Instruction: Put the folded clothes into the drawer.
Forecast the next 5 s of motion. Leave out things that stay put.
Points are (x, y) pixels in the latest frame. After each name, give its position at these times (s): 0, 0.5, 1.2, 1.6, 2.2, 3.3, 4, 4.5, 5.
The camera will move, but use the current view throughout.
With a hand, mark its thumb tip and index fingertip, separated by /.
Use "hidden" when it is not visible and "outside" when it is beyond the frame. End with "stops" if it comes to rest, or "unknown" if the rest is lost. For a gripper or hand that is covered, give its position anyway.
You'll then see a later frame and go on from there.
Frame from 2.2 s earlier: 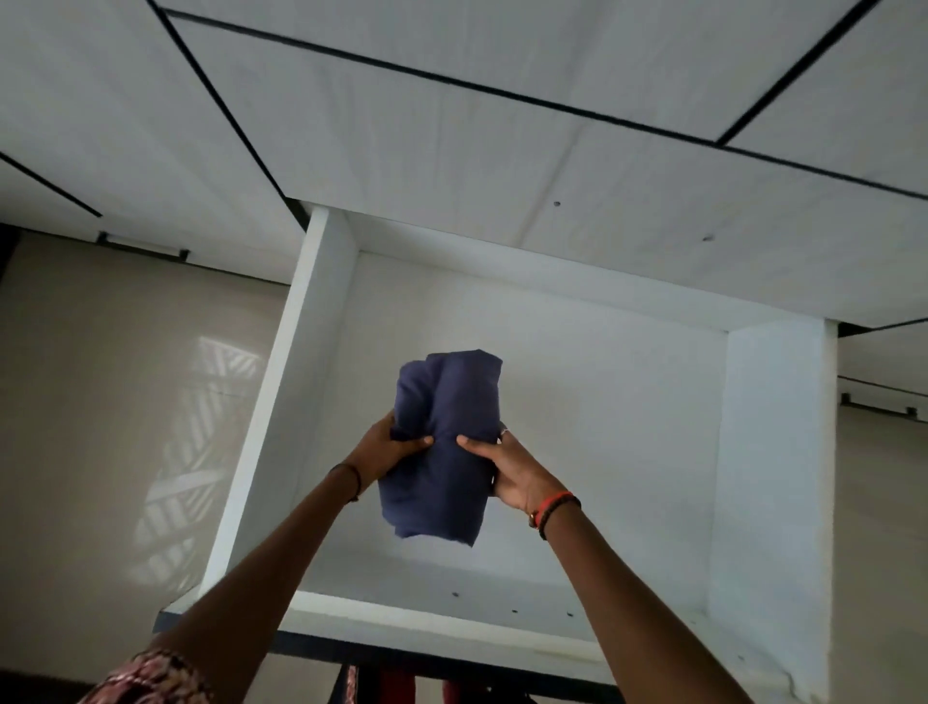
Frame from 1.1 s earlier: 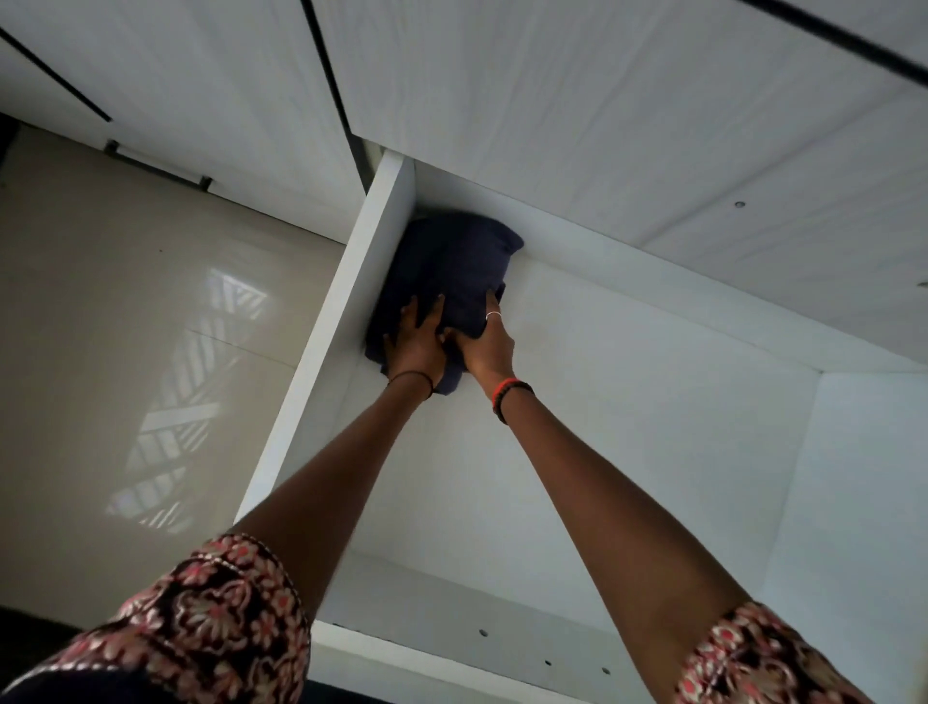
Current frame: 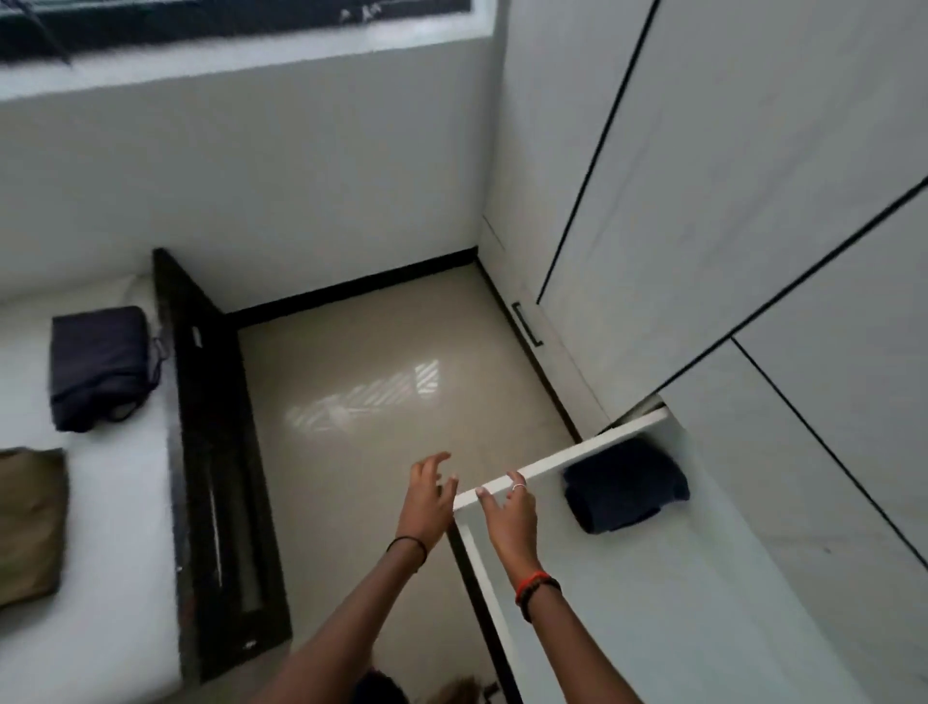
folded olive brown garment: (23, 525) (23, 525) (23, 525) (23, 525) (23, 525) (14, 522) (73, 470) (188, 521) (480, 589)
left hand: (453, 477)/(452, 456) (207, 558)/(209, 541) outside outside outside outside (21, 430)/(65, 443) (147, 490)/(190, 481) (480, 575)/(477, 540)
right hand: (478, 491)/(505, 471) (286, 537)/(319, 501) (26, 562)/(76, 524) (9, 535)/(54, 509) (14, 513)/(72, 498) outside/(6, 500) (78, 430)/(101, 430) (208, 495)/(240, 489) (530, 595)/(516, 577)

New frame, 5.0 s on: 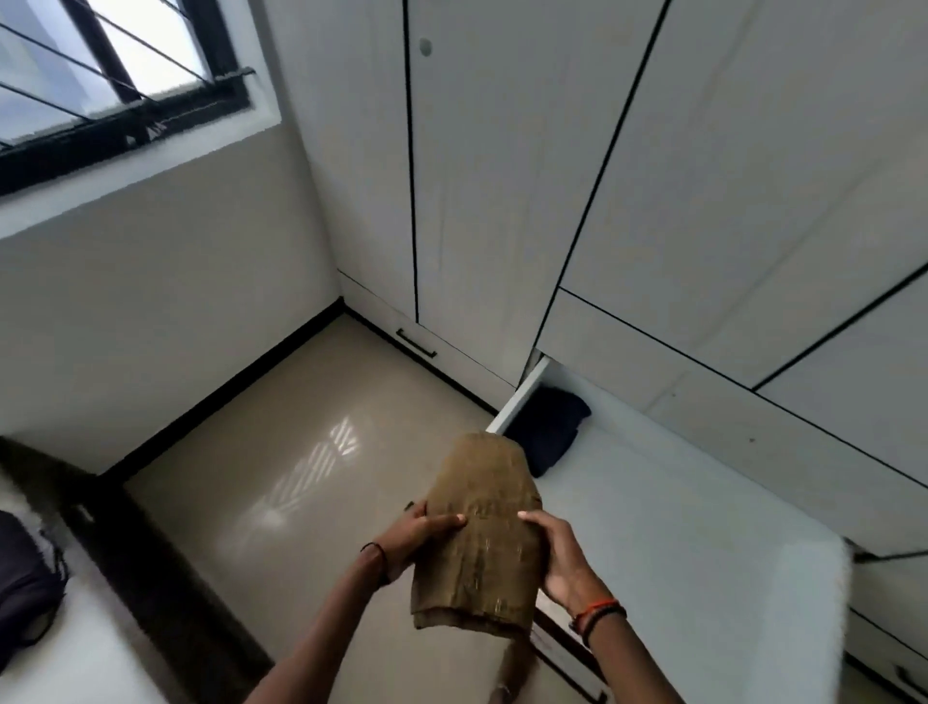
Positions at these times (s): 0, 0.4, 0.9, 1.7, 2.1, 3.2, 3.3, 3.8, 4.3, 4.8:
folded olive brown garment: (480, 534) (575, 533) (592, 489) (595, 471) stops
folded purple drawstring garment: (20, 588) (20, 588) (20, 588) (20, 588) (20, 588) (20, 588) (20, 588) (20, 588) outside (17, 593)
left hand: (475, 516)/(462, 505) (590, 493)/(568, 512) (593, 475)/(574, 460) (579, 470)/(573, 455) (546, 471)/(536, 457) outside outside outside outside outside
right hand: (514, 518)/(500, 517) (601, 525)/(591, 519) (617, 495)/(615, 482) (605, 507)/(611, 505) (584, 495)/(585, 490) (153, 608)/(140, 604) (108, 623)/(95, 617) (21, 598)/(16, 589) outside/(24, 553) outside/(27, 557)

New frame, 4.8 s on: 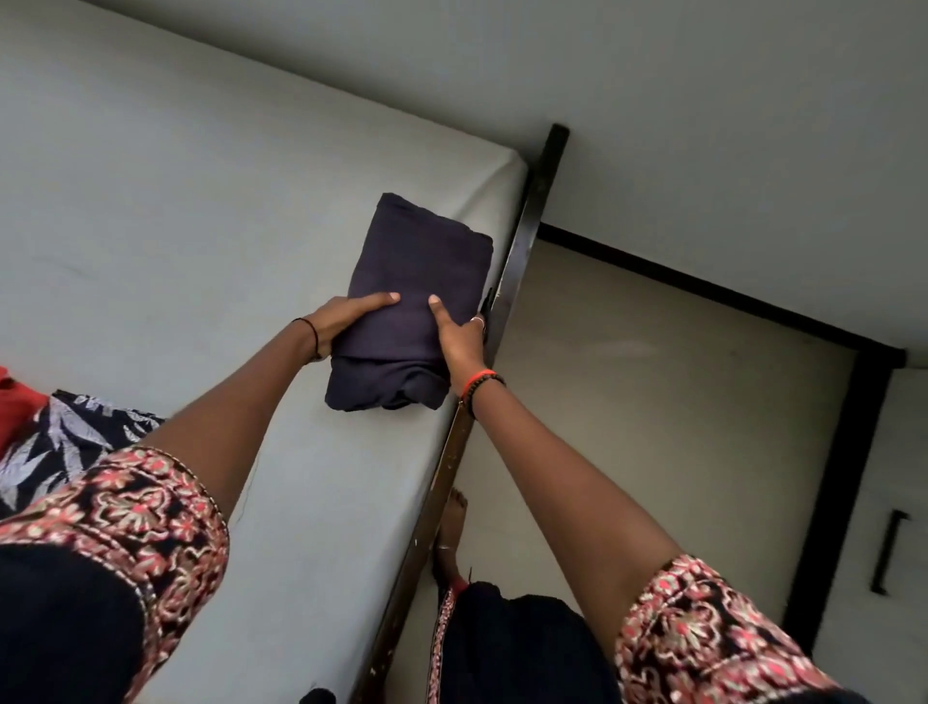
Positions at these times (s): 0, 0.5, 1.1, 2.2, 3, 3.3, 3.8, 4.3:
folded purple drawstring garment: (410, 303) (383, 382) outside hidden outside outside outside outside
left hand: (406, 298)/(392, 309) (371, 362)/(369, 364) unknown
right hand: (427, 297)/(454, 313) (411, 359)/(412, 369) outside outside outside outside outside outside

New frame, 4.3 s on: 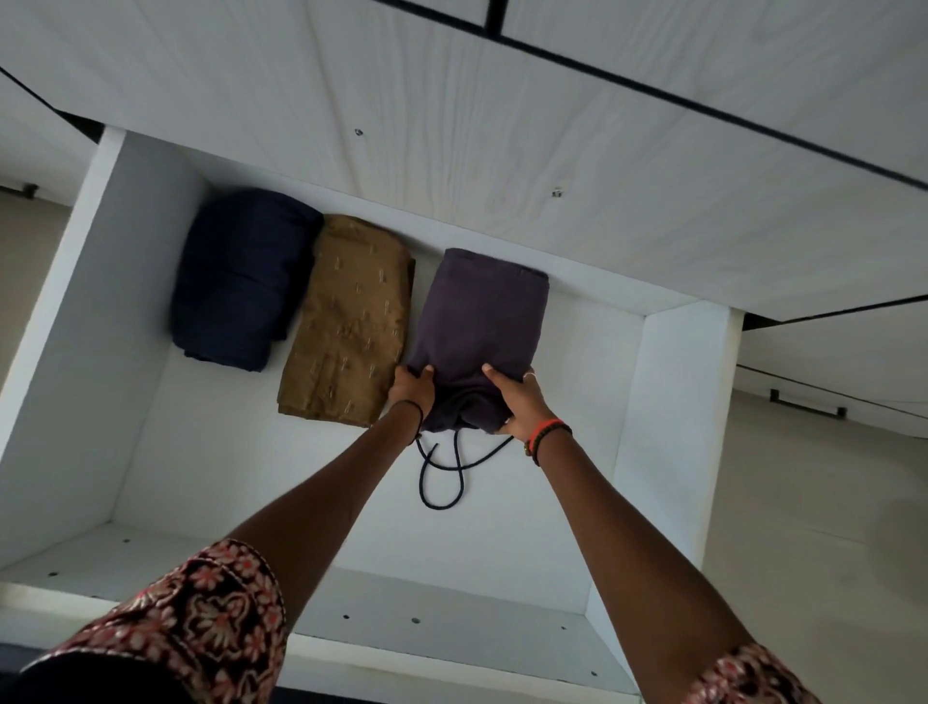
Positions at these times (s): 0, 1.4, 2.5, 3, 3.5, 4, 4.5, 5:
left hand: (430, 365)/(410, 371) outside outside outside outside outside outside outside
right hand: (483, 367)/(502, 368) outside outside outside outside outside outside unknown

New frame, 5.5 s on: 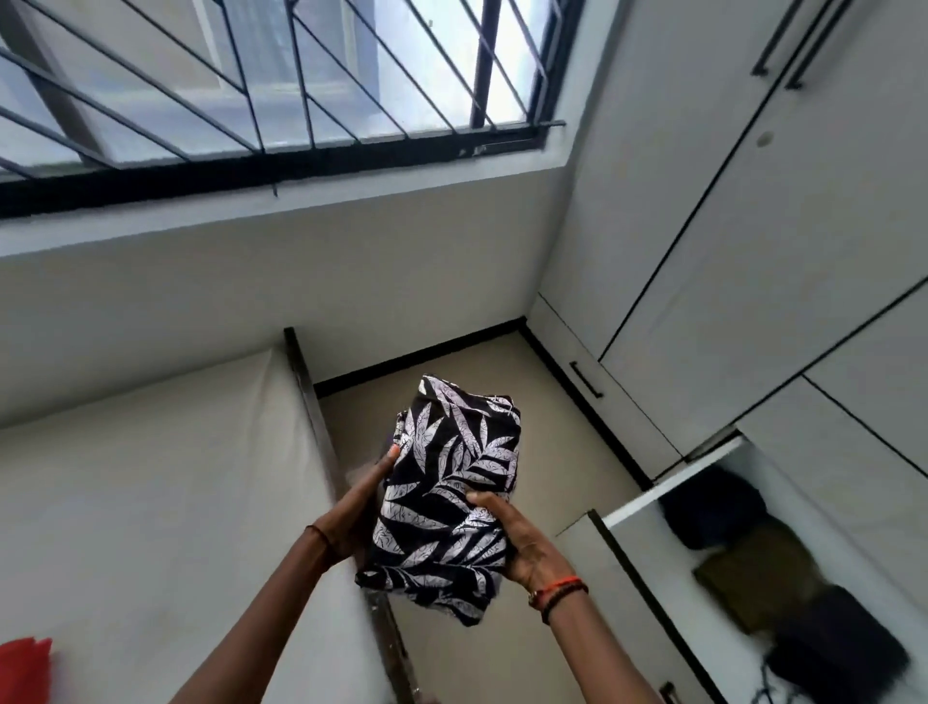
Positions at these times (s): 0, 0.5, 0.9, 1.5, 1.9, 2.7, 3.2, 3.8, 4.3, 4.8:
folded black and white leaf-print garment: (444, 498) (618, 567) (816, 691) outside outside outside outside outside stops
left hand: (403, 452)/(426, 462) (616, 522)/(606, 536) (791, 622)/(782, 644) outside outside outside outside outside/(862, 700) (787, 626)/(755, 602) (502, 604)/(481, 590)
right hand: (457, 508)/(446, 502) (634, 586)/(608, 565) outside/(812, 690) outside outside outside outside outside (831, 695)/(832, 678) (588, 605)/(587, 585)

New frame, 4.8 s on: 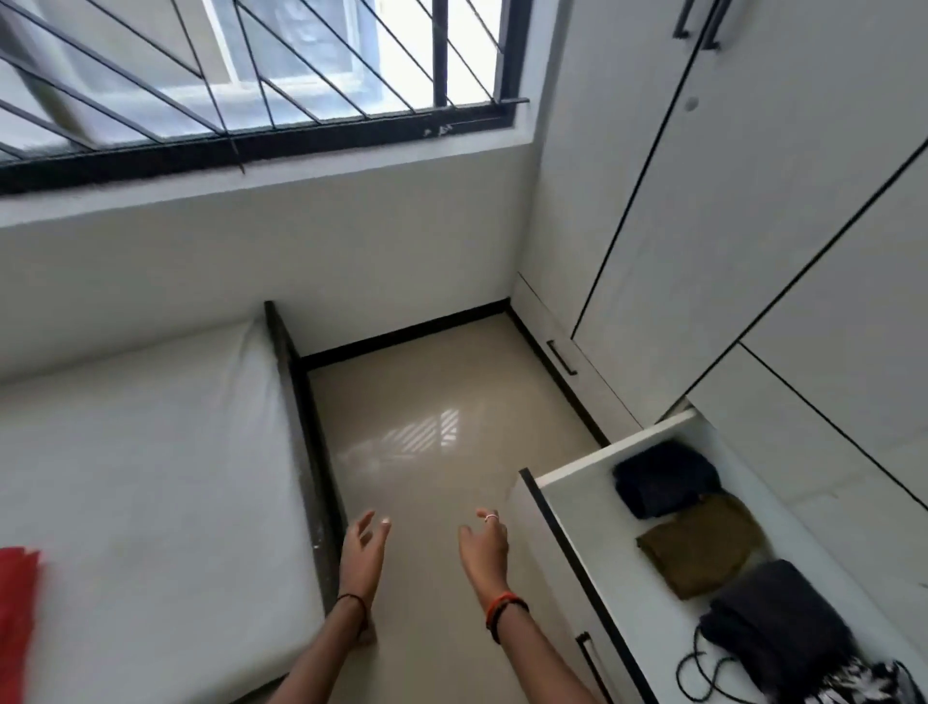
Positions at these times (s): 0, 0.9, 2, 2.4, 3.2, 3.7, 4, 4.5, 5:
folded red garment: (14, 621) (14, 621) (14, 621) outside (36, 607) (190, 530) (265, 489) (315, 476) (403, 491)
left hand: (386, 526)/(375, 517) (160, 548)/(154, 555) outside outside outside (119, 472)/(152, 489) (208, 429)/(235, 445) (278, 413)/(300, 432) (391, 423)/(401, 454)
right hand: (466, 532)/(474, 518) (252, 508)/(261, 490) outside/(65, 539) outside/(47, 584) (15, 554)/(37, 563) (164, 474)/(185, 489) (246, 431)/(259, 446) (302, 422)/(316, 437) (425, 448)/(417, 457)

